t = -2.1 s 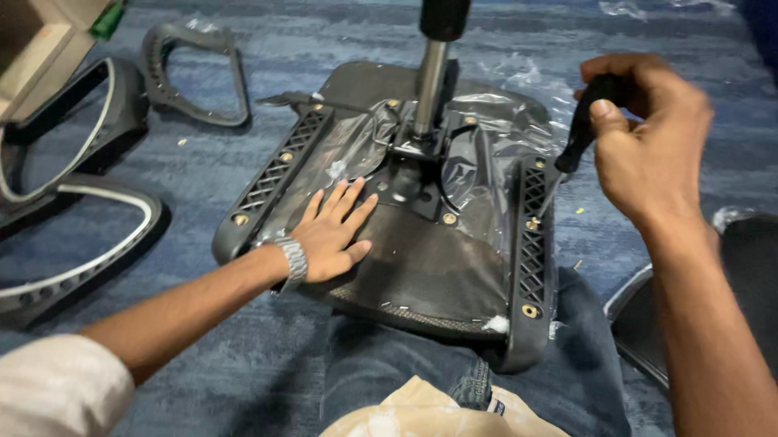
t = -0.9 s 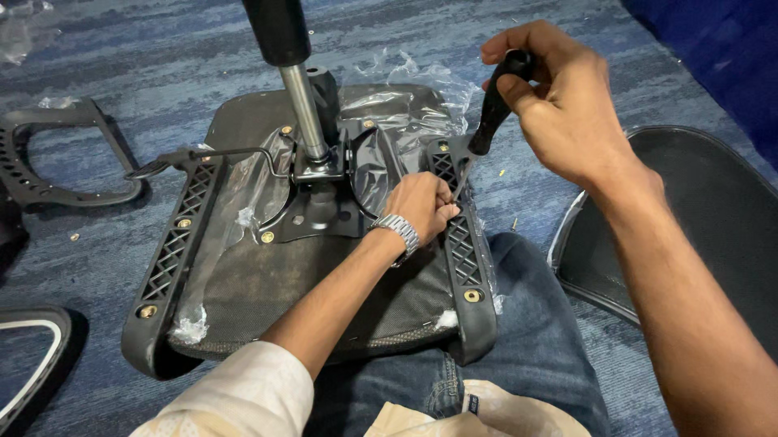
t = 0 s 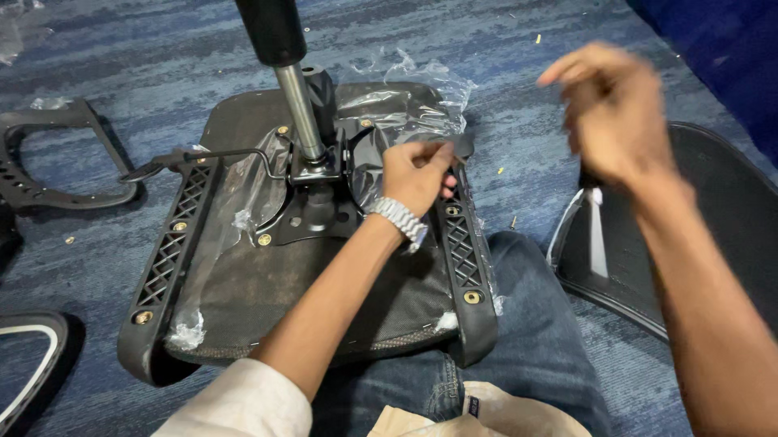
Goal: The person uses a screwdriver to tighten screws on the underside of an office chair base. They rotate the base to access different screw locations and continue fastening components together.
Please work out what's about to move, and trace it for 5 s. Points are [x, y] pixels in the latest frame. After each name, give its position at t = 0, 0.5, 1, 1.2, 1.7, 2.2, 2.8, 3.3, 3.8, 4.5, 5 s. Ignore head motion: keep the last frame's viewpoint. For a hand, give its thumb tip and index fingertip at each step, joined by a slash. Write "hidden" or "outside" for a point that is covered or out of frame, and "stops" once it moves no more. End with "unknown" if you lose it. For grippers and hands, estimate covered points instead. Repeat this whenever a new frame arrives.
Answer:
black-handled screwdriver: [591, 182] [534, 182] [545, 195] [595, 240] [582, 272] [576, 277] [533, 106] [479, 100] stops
small metal screw: [478, 187] [494, 177] [501, 177] [534, 167] [534, 232] [543, 238] [523, 226] stops
left hand: [450, 147]/[454, 152] [487, 161]/[487, 165] [492, 170]/[489, 172] [466, 192]/[467, 188] [393, 247]/[390, 244] stops
right hand: [585, 85]/[550, 92] [501, 180]/[511, 177] [507, 184]/[512, 186] [539, 182]/[541, 190] [537, 228]/[544, 237] [546, 235]/[552, 244] [555, 57]/[566, 44] [489, 53]/[499, 29] stops

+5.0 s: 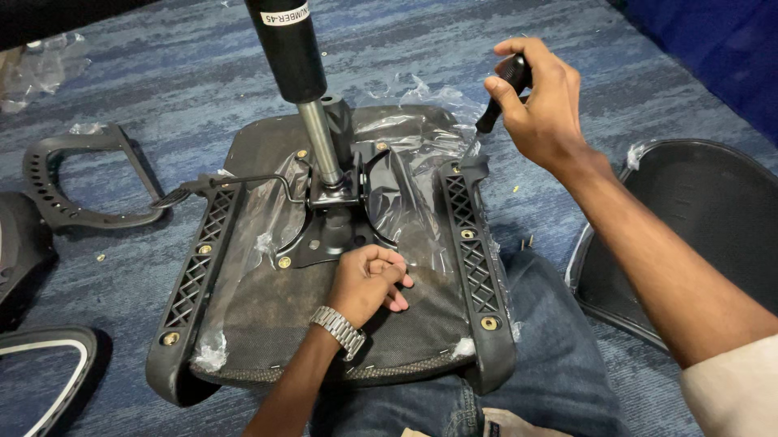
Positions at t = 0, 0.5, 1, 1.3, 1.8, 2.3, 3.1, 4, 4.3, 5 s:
black-handled screwdriver: [486, 123] [473, 117] [467, 116] [469, 117] [472, 120] [472, 118] [479, 112] [474, 106] stops
left hand: [400, 267]/[402, 265] [400, 269]/[402, 266] [401, 268]/[402, 267] [400, 267]/[402, 265] [473, 92]/[480, 59] [482, 96]/[481, 73] [496, 99]/[479, 82] [493, 106]/[469, 85] [491, 104]/[468, 90] [489, 117]/[461, 102]
right hand: [489, 78]/[499, 52] [473, 71]/[469, 41] [467, 60]/[468, 41] [475, 63]/[471, 45] [476, 70]/[471, 51] [489, 68]/[481, 56] [482, 56]/[479, 51] [481, 60]/[469, 60] [466, 60]/[474, 50] [481, 71]/[469, 65]

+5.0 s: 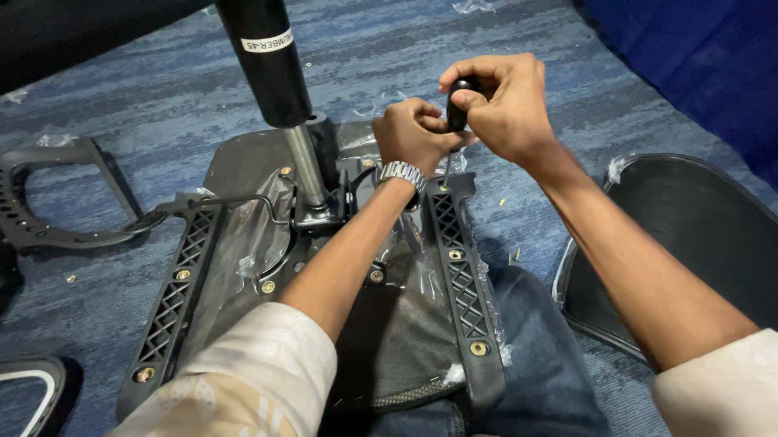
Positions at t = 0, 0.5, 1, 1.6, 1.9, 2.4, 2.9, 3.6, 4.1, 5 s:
left hand: [470, 135]/[442, 120] [460, 137]/[445, 125] [471, 137]/[444, 128] [451, 136]/[437, 118] [458, 143]/[442, 124] [466, 148]/[442, 131] [462, 144]/[438, 127] [463, 143]/[430, 138] [460, 130]/[444, 122] [449, 146]/[445, 130]
right hand: [462, 91]/[449, 85] [433, 92]/[446, 78] [436, 95]/[447, 85] [435, 77]/[452, 57] [448, 84]/[452, 64] [462, 91]/[445, 84] [449, 89]/[445, 75] [443, 74]/[444, 72] [436, 84]/[432, 78] [441, 80]/[444, 70]

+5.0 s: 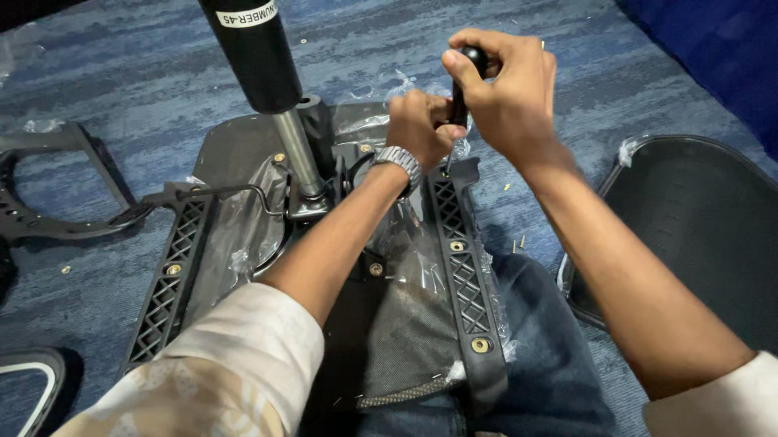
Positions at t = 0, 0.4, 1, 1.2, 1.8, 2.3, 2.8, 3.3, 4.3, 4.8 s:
black-handled screwdriver: [457, 118] [464, 118] [465, 111] [461, 122] [460, 117] [465, 116] [468, 119] [486, 135] stops
left hand: [459, 130]/[455, 112] [473, 137]/[458, 119] [472, 132]/[451, 122] [476, 133]/[444, 129] [470, 128]/[456, 127] [481, 130]/[452, 138] [462, 141]/[445, 144] [487, 285]/[438, 274] [497, 300]/[458, 271] [457, 273]/[431, 245]
right hand: [454, 58]/[458, 47] [468, 75]/[457, 70] [467, 22]/[467, 67] [464, 16]/[477, 74] [458, 19]/[459, 65] [468, 18]/[486, 72] [445, 79]/[465, 74] [486, 131]/[495, 131] [490, 122]/[506, 116] [491, 140]/[487, 118]

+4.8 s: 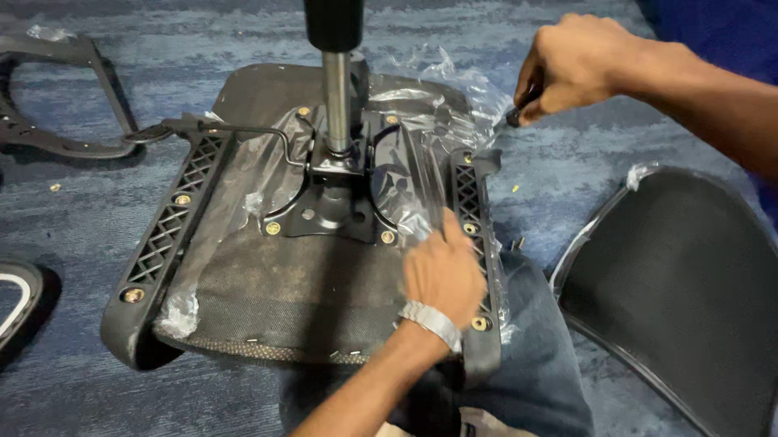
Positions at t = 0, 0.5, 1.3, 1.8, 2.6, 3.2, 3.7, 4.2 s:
black-handled screwdriver: [515, 115] [511, 114] [508, 112] [512, 116] [492, 98] [458, 81] [488, 100] [497, 93]
left hand: [468, 246]/[446, 218] [434, 248]/[426, 227] [435, 238]/[424, 243] [436, 230]/[421, 251] [499, 107]/[510, 87] [470, 97]/[459, 90] [497, 121]/[484, 100] [497, 117]/[466, 109]
right hand: [522, 122]/[520, 101] [513, 103]/[537, 85] [512, 117]/[523, 90] [520, 99]/[532, 98] [499, 91]/[517, 72] [469, 31]/[499, 21] [487, 58]/[526, 62] [499, 68]/[516, 70]

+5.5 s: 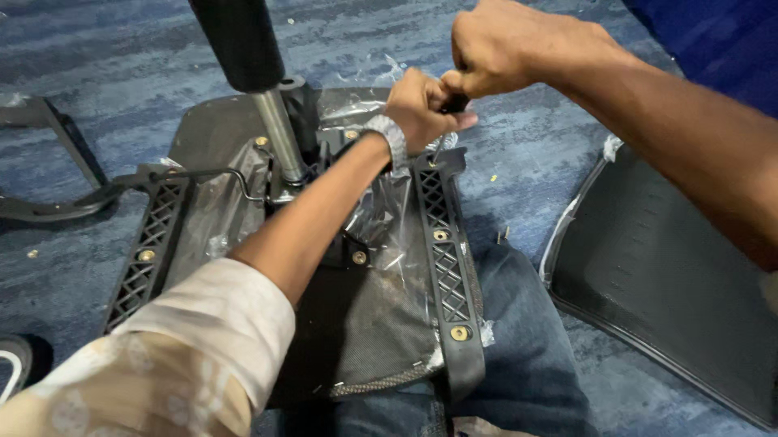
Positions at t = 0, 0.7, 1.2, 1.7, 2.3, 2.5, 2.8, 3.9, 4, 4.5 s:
left hand: [471, 121]/[434, 115] [476, 121]/[447, 119] [477, 129]/[449, 116] [485, 104]/[468, 104] [470, 109]/[454, 105] [474, 100]/[468, 99] [485, 111]/[474, 127] [473, 108]/[470, 97] [467, 110]/[469, 99] [481, 113]/[468, 106]
right hand: [456, 83]/[491, 74] [463, 92]/[466, 82] [454, 89]/[486, 92] [443, 95]/[458, 73] outside/[440, 47] [432, 3]/[455, 54] [425, 14]/[467, 59] [407, 18]/[444, 53] [405, 20]/[421, 53] [441, 46]/[485, 52]

